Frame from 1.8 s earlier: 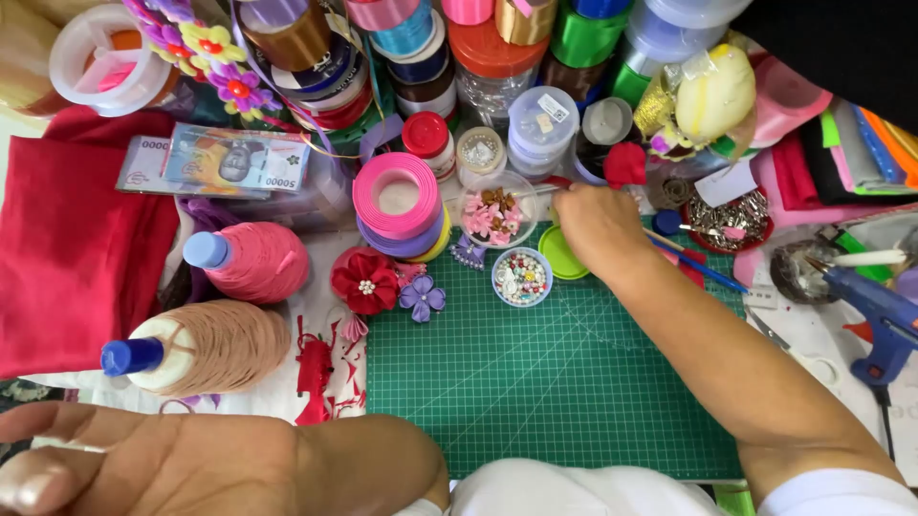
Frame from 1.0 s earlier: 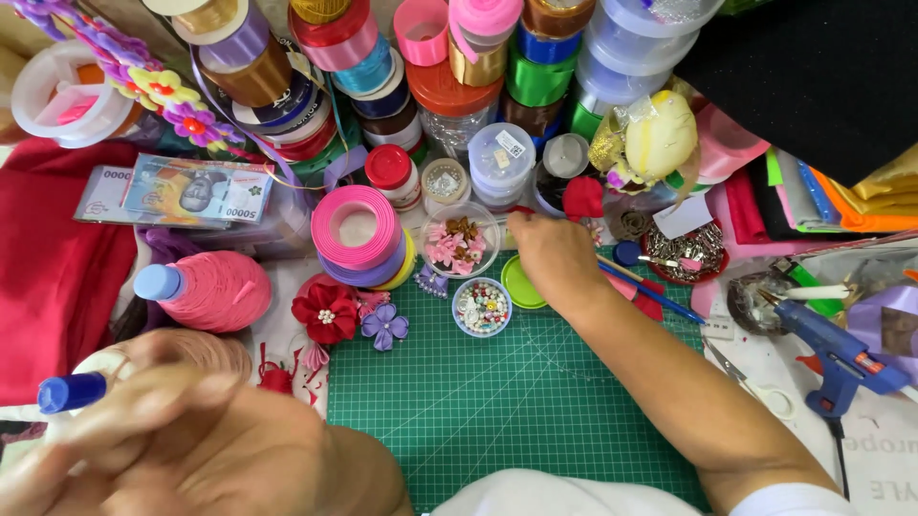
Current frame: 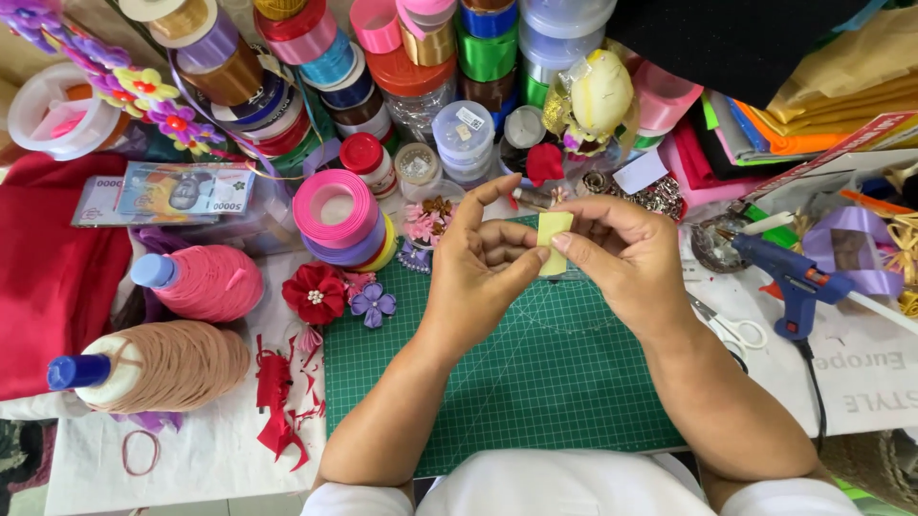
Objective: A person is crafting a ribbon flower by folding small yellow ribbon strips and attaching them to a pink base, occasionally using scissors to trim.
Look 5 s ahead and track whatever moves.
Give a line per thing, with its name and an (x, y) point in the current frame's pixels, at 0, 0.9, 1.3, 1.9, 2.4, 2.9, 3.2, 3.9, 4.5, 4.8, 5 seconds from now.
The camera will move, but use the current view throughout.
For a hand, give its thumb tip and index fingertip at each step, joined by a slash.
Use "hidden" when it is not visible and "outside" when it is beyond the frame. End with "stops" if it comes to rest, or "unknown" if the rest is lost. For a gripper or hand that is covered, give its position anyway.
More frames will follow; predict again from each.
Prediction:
small yellow ribbon strip: (552, 241) (558, 248) (553, 243) (545, 243) (549, 238) (550, 231) (552, 231) (549, 240) (551, 242) (567, 254) (576, 261)
left hand: (541, 255)/(514, 180) (525, 230)/(526, 184) (532, 240)/(521, 183) (526, 236)/(506, 178) (540, 247)/(503, 173) (537, 244)/(500, 174) (547, 246)/(506, 175) (556, 254)/(518, 180) (547, 249)/(506, 168) (563, 259)/(528, 172) (571, 264)/(536, 177)
right hand: (550, 240)/(555, 214) (568, 244)/(557, 258) (565, 224)/(564, 218) (558, 233)/(542, 237) (583, 214)/(556, 211) (558, 234)/(558, 233) (557, 230)/(563, 238) (553, 236)/(555, 240) (619, 96)/(610, 95) (634, 87)/(636, 87) (632, 83)/(634, 78)

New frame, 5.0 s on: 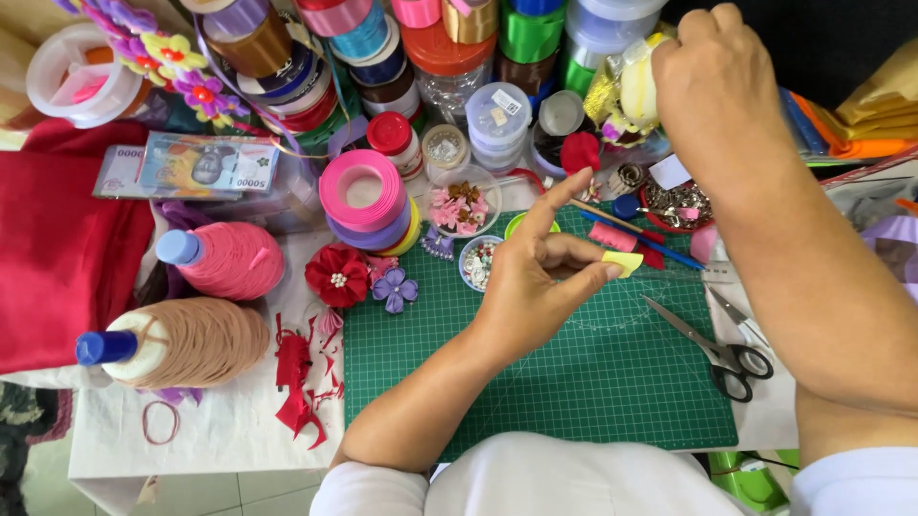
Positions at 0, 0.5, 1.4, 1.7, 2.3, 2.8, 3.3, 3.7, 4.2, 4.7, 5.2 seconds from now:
small yellow ribbon strip: (622, 262) (557, 204) (539, 198) (540, 198) (531, 194) (542, 199) (563, 217) (634, 281) (602, 245) (567, 206) (574, 219)
sewing needle with thread: hidden hidden (772, 129) (810, 125) (874, 121) hidden hidden hidden hidden hidden hidden
left hand: (616, 265)/(584, 171) (555, 212)/(508, 141) (538, 207)/(535, 160) (538, 207)/(535, 161) (530, 202)/(527, 160) (541, 204)/(504, 144) (552, 223)/(561, 225) (628, 275)/(636, 269) (591, 232)/(598, 249) (560, 197)/(566, 199) (587, 224)/(581, 229)
right hand: (685, 72)/(688, 66) (714, 74)/(693, 57) (743, 167)/(741, 159) (777, 165)/(780, 155) (836, 159)/(835, 148) (766, 188)/(764, 175) (647, 219)/(645, 207) (625, 209)/(625, 201) (596, 253)/(590, 241) (593, 254)/(585, 247) (575, 228)/(575, 204)

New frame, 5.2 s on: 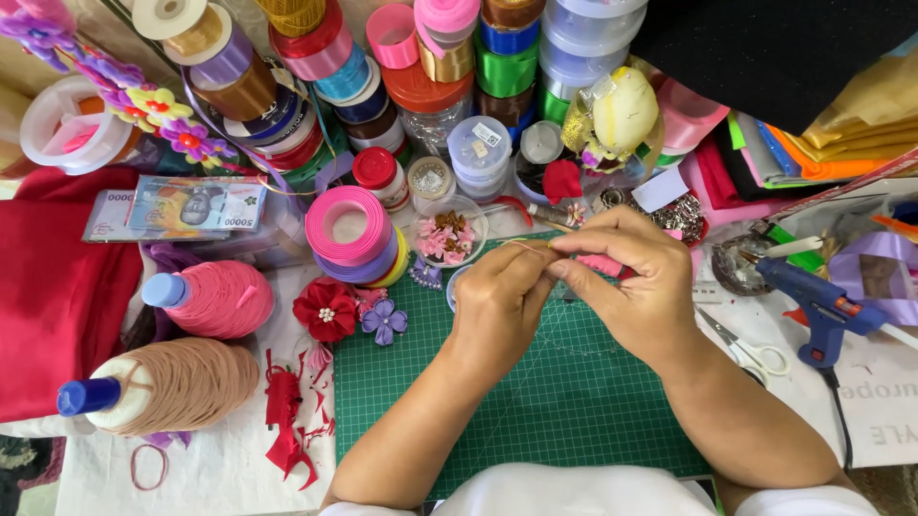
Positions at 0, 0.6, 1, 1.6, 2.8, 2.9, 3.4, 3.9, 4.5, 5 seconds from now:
small yellow ribbon strip: (551, 251) (556, 249) (563, 250) (571, 281) (547, 280) (546, 280) (539, 270) stops
left hand: (564, 255)/(559, 260) (565, 261)/(564, 256) (574, 264)/(572, 257) (564, 258)/(576, 272) (550, 271)/(550, 267) (545, 272)/(546, 269) (536, 263)/(540, 260) (537, 261)/(541, 260) (545, 260)/(551, 259) (542, 256)/(549, 254)
right hand: (552, 260)/(550, 236) (571, 238)/(565, 247) (584, 233)/(581, 241) (574, 232)/(570, 233) (556, 266)/(554, 274) (553, 267)/(555, 275) (543, 254)/(542, 259) (541, 253)/(542, 261) (549, 251)/(551, 241) (551, 243)/(548, 243)

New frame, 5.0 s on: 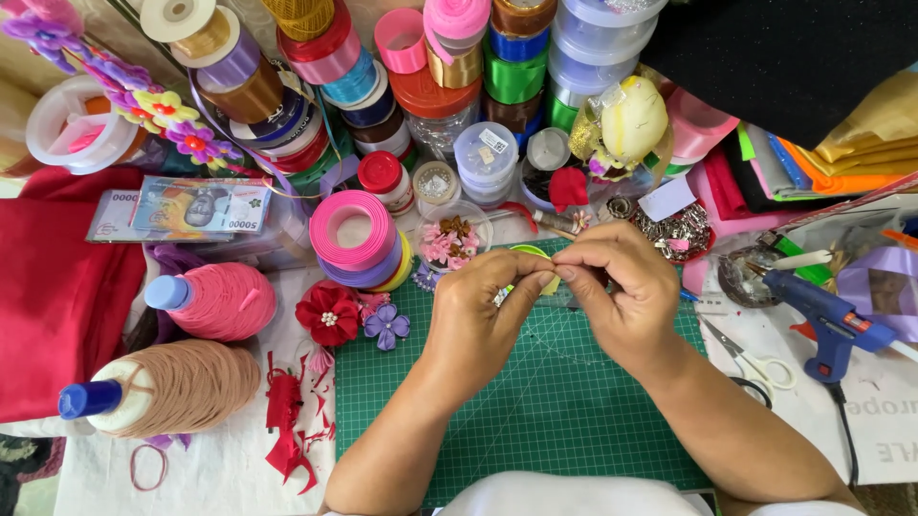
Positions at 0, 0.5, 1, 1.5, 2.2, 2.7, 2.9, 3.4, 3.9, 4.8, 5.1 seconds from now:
small yellow ribbon strip: (551, 281) (548, 272) (534, 245) (546, 248) (543, 252) (497, 237) (457, 222) (514, 242) (547, 256) (562, 254) (563, 253)
sewing needle with thread: hidden hidden hidden hidden (556, 259) (578, 249) (623, 248) (769, 228) hidden hidden hidden
left hand: (549, 270)/(557, 267) (542, 264)/(547, 261) (544, 257)/(543, 254) (558, 262)/(558, 258) (549, 256)/(549, 261) (500, 246)/(507, 251) (462, 229)/(464, 235) (515, 253)/(516, 257) (543, 264)/(547, 256) (539, 257)/(530, 202) (551, 261)/(522, 199)
right hand: (558, 256)/(555, 256) (562, 250)/(555, 267) (565, 250)/(559, 276) (560, 256)/(555, 276) (560, 254)/(555, 253) (601, 253)/(589, 259) (643, 249)/(645, 242) (790, 231)/(792, 224) (747, 230)/(761, 231) (563, 262)/(560, 262) (563, 265)/(562, 263)

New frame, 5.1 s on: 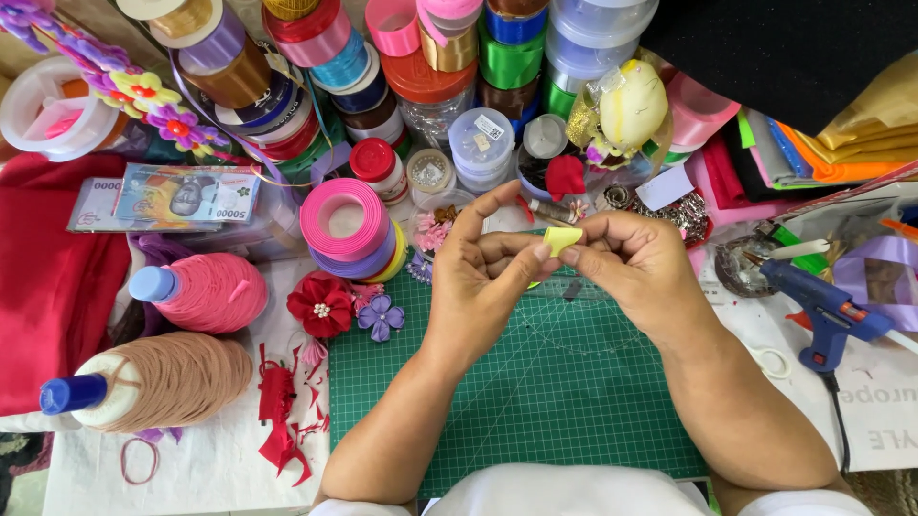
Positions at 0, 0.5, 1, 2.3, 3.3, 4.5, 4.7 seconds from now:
small yellow ribbon strip: (561, 241) (557, 240) (544, 237) (538, 238) (555, 242) (542, 251) (542, 251)
left hand: (548, 250)/(518, 186) (553, 257)/(515, 187) (543, 252)/(497, 180) (541, 252)/(478, 170) (538, 255)/(503, 179) (535, 263)/(495, 175) (535, 263)/(495, 175)
right hand: (561, 253)/(560, 252) (562, 254)/(559, 257) (582, 237)/(564, 244) (557, 277)/(546, 256) (565, 273)/(548, 254) (567, 289)/(553, 272) (567, 290)/(553, 271)

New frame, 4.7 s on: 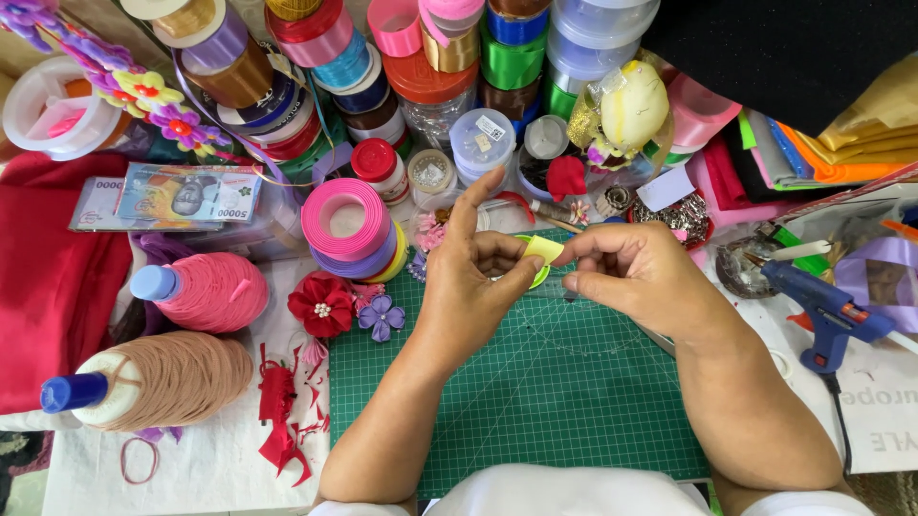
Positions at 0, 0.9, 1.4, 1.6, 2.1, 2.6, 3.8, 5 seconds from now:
right hand: (567, 290)/(554, 271) (567, 285)/(552, 272) (566, 285)/(554, 274) (564, 287)/(553, 275) (566, 292)/(559, 279) (564, 290)/(557, 280) (570, 277)/(548, 258) (567, 271)/(549, 245)

